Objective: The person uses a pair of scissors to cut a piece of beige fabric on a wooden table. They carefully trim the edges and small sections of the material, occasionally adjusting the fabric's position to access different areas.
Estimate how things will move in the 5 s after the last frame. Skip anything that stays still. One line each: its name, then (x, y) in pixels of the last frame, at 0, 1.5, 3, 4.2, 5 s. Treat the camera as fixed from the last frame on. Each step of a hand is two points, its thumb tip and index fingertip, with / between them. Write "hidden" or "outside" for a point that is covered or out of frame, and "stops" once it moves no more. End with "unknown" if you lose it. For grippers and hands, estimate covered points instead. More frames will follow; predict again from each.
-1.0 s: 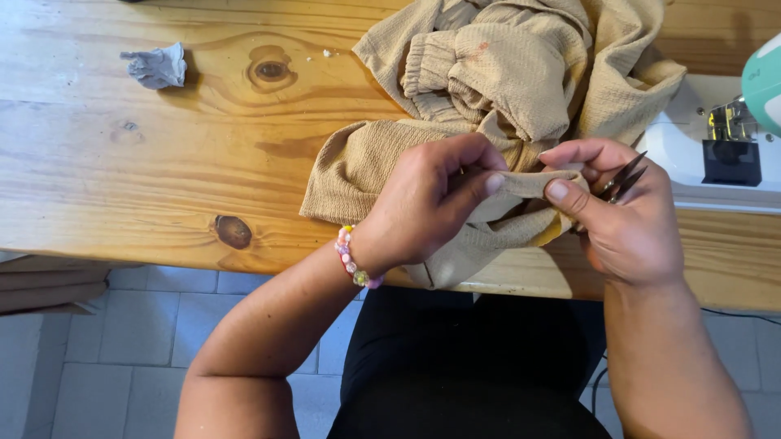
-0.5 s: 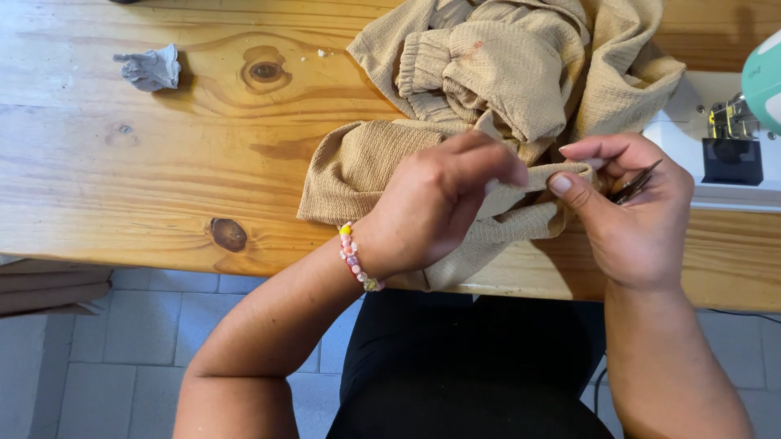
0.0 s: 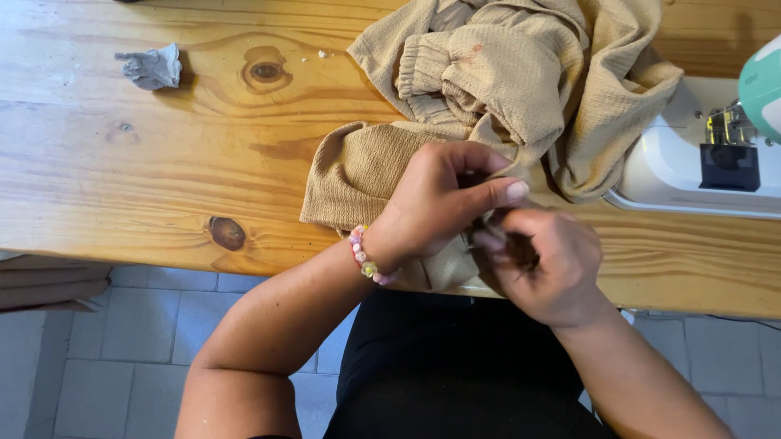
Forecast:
small dark scissors: (522, 250) (585, 219) (586, 242) (583, 222) (588, 216)
left hand: (526, 188)/(498, 200) (509, 179)/(519, 186) (514, 201)/(508, 193) (503, 181)/(507, 177) (513, 206)/(508, 213)
right hand: (485, 238)/(505, 225) (521, 198)/(532, 197) (545, 189)/(537, 185) (534, 197)/(531, 196) (533, 199)/(539, 206)

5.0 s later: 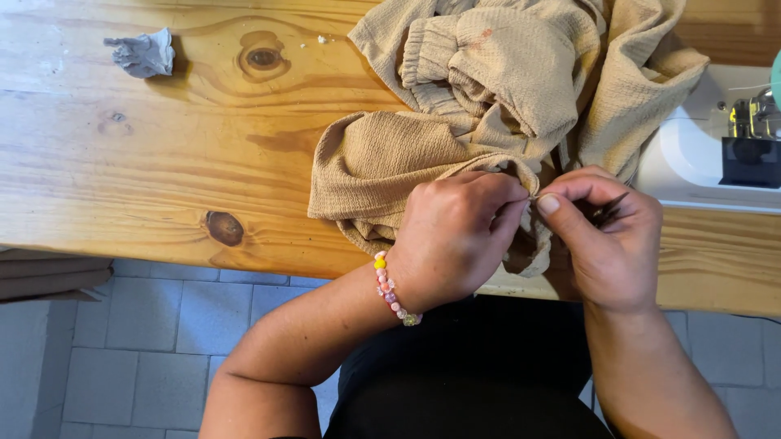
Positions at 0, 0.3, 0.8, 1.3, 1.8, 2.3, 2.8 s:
small dark scissors: (600, 213) (600, 202) (603, 200) (603, 209) (581, 252) (583, 229) (603, 212)
left hand: (523, 203)/(517, 211) (525, 200)/(526, 206) (524, 200)/(528, 205) (523, 197)/(529, 202) (522, 198)/(528, 187) (515, 197)/(522, 195) (542, 214)/(528, 199)
right hand: (543, 195)/(549, 202) (548, 189)/(549, 199) (551, 190)/(551, 196) (551, 192)/(557, 191) (555, 230)/(524, 226) (525, 191)/(536, 189) (544, 187)/(554, 189)

